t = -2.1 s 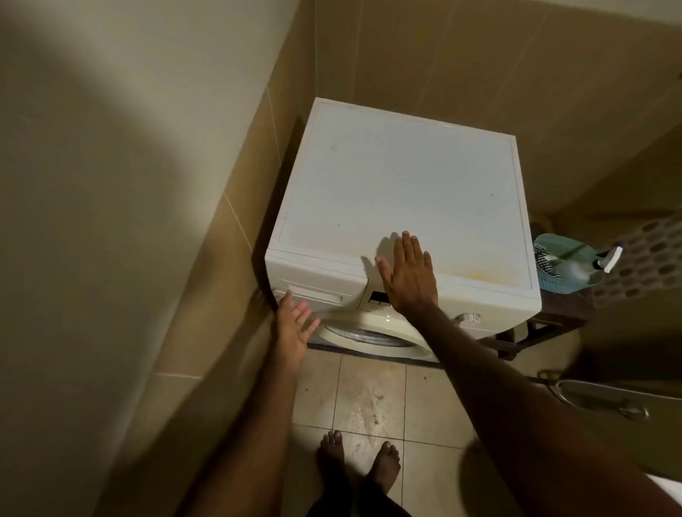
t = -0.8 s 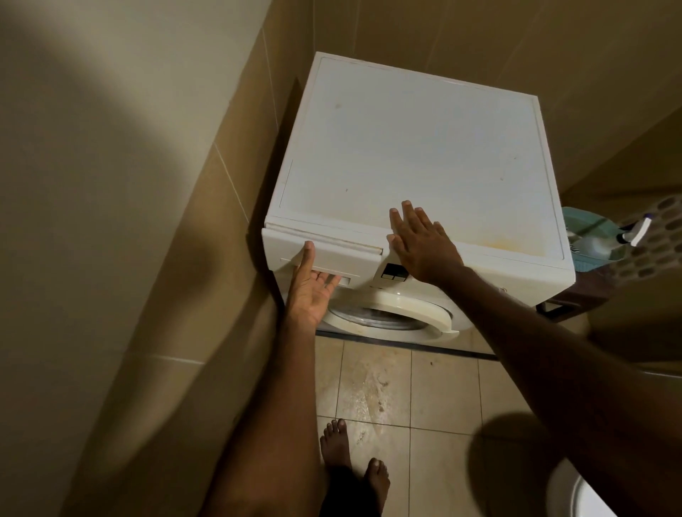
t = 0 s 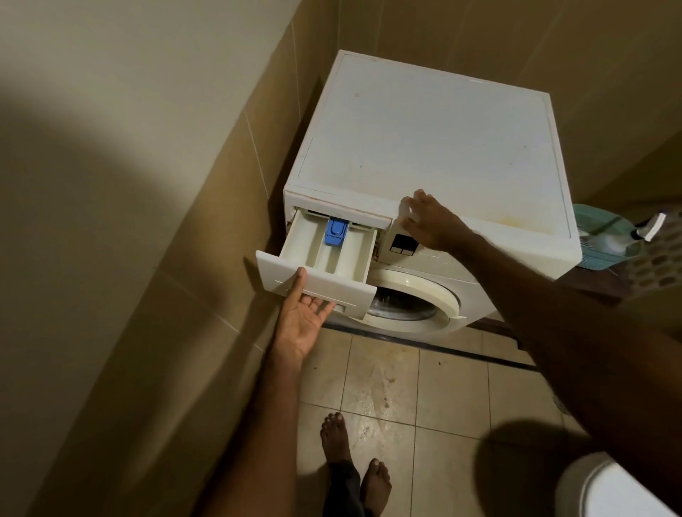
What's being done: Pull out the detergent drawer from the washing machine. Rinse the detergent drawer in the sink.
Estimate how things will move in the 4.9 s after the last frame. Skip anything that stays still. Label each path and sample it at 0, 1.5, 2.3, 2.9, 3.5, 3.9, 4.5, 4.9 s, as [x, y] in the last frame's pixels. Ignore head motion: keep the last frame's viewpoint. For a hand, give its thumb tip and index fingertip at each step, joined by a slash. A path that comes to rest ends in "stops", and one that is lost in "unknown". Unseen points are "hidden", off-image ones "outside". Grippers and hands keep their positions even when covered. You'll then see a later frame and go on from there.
white detergent drawer with blue insert: [328, 258] [323, 268] [460, 363] outside outside hidden hidden hidden
left hand: [308, 278]/[310, 275] [306, 289]/[301, 296] [428, 398]/[422, 386] outside outside unknown
right hand: [406, 216]/[409, 206] [329, 258]/[336, 247] [541, 382]/[530, 410] outside outside unknown

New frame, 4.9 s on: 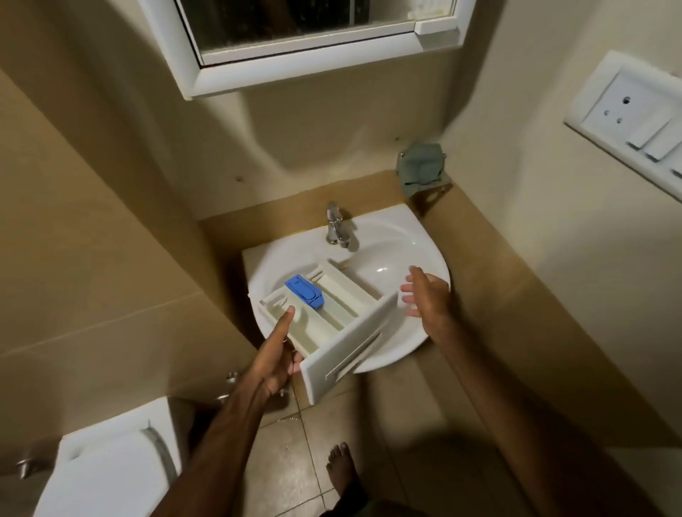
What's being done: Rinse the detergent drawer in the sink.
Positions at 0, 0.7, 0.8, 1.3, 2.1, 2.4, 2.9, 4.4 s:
white detergent drawer with blue insert: [328, 318] [351, 287] [355, 283] [348, 277] [339, 278] [339, 278] [342, 279] [351, 282]
left hand: [299, 309]/[309, 318] [352, 300]/[350, 299] [358, 297]/[358, 302] [321, 239]/[327, 226] [338, 214]/[346, 206] [340, 211]/[350, 200] [333, 213]/[335, 210] [354, 269]/[356, 266]
right hand: [412, 268]/[404, 282] [376, 271]/[376, 291] [381, 264]/[379, 286] [373, 254]/[378, 273] [366, 257]/[371, 276] [365, 256]/[373, 275] [366, 257]/[375, 274] [376, 274]/[377, 282]

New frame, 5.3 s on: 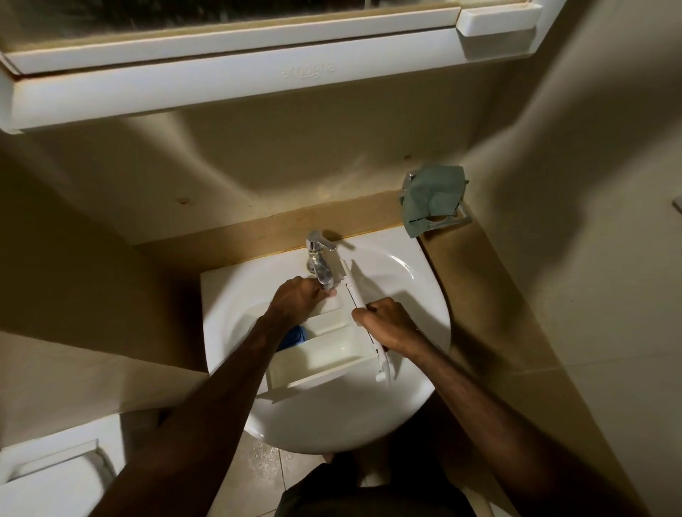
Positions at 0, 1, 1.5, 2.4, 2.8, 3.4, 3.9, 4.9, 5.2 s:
white detergent drawer with blue insert: [319, 339] [333, 339] [333, 332] [337, 332] [350, 324] [374, 322] [362, 319] [338, 320] [329, 322]
left hand: [331, 293]/[318, 296] [335, 296]/[315, 294] [328, 293]/[315, 287] [335, 294]/[304, 293] [326, 293]/[319, 291] [323, 295]/[324, 295] [317, 303]/[317, 299] [326, 312]/[318, 305] [338, 322]/[347, 309]
right hand: [358, 318]/[371, 334] [373, 326]/[374, 330] [375, 321]/[378, 333] [382, 322]/[380, 329] [394, 310]/[397, 325] [417, 303]/[423, 319] [408, 315]/[409, 329] [373, 334]/[374, 315] [365, 336]/[365, 316]

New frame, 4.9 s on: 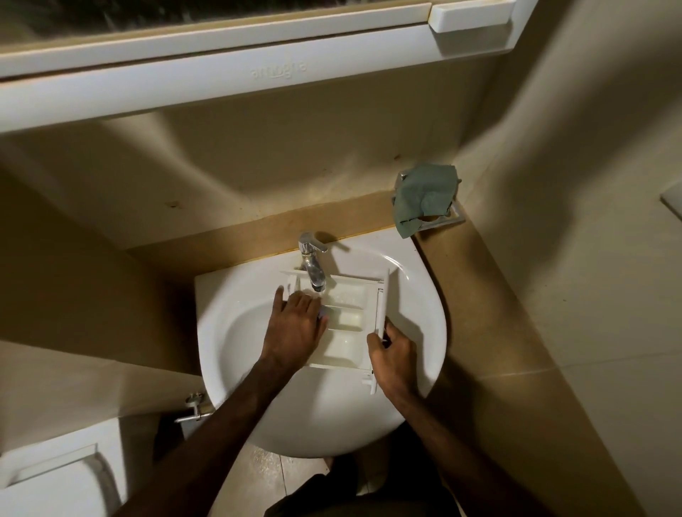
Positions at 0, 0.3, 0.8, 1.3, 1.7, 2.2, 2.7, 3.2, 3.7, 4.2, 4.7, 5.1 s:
white detergent drawer with blue insert: [334, 322] [324, 324] [326, 323] [311, 323] [308, 324] [307, 327] [326, 325] [326, 324] [313, 333] [314, 339] [305, 340] [302, 330]
left hand: [322, 314]/[314, 307] [334, 324]/[343, 311] [342, 311]/[348, 302] [346, 323]/[341, 302] [339, 324]/[340, 308] [330, 314]/[323, 315] [331, 308]/[329, 308] [317, 312]/[318, 309] [315, 322]/[306, 317] [317, 322]/[314, 321] [296, 309]/[293, 314] [296, 311]/[291, 315]
right hand: [368, 336]/[370, 316] [360, 337]/[361, 317] [362, 337]/[360, 323] [357, 338]/[348, 334] [350, 347]/[343, 340] [350, 348]/[342, 336] [365, 349]/[360, 343] [358, 342]/[357, 323] [347, 347]/[343, 335] [354, 343]/[352, 347] [342, 331]/[357, 350] [333, 314]/[336, 329]

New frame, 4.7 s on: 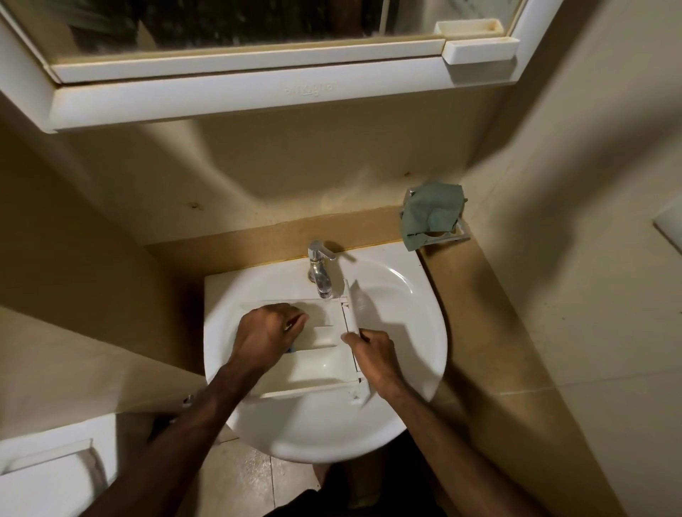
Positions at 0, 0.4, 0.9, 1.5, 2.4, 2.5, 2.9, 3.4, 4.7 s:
white detergent drawer with blue insert: [307, 344] [306, 334] [339, 327] [331, 336] [333, 345] stops
left hand: [301, 314]/[297, 319] [301, 315]/[296, 319] [327, 343]/[331, 328] [291, 339]/[292, 335] [294, 312]/[299, 324] [293, 314]/[278, 313] [327, 350]/[325, 315] [326, 344]/[329, 314] [302, 379]/[310, 377]
right hand: [344, 338]/[358, 357] [336, 320]/[338, 335] [370, 339]/[372, 342] [360, 355]/[364, 352] [363, 319]/[365, 328] stops

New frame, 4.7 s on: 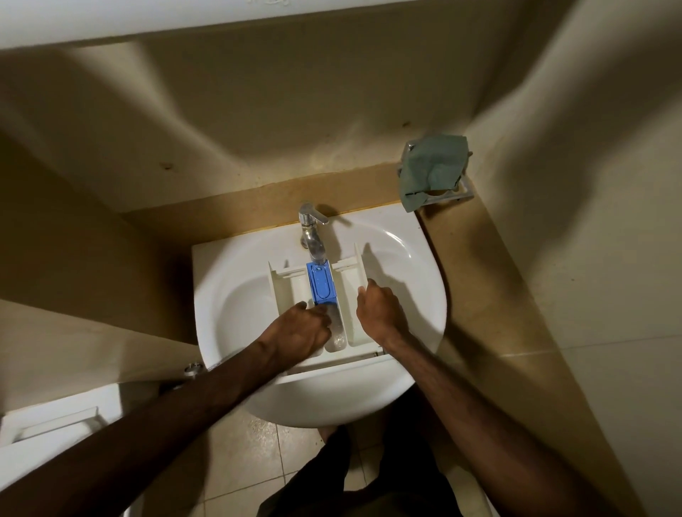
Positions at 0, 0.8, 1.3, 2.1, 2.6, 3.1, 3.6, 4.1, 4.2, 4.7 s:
left hand: [299, 347]/[306, 346] [329, 348]/[333, 343] [382, 340]/[330, 307] [358, 343]/[336, 309] [349, 341]/[338, 318] [348, 337]/[341, 327] [362, 332]/[332, 302] [381, 361]/[334, 342] [388, 361]/[334, 337] [370, 359]/[339, 314]

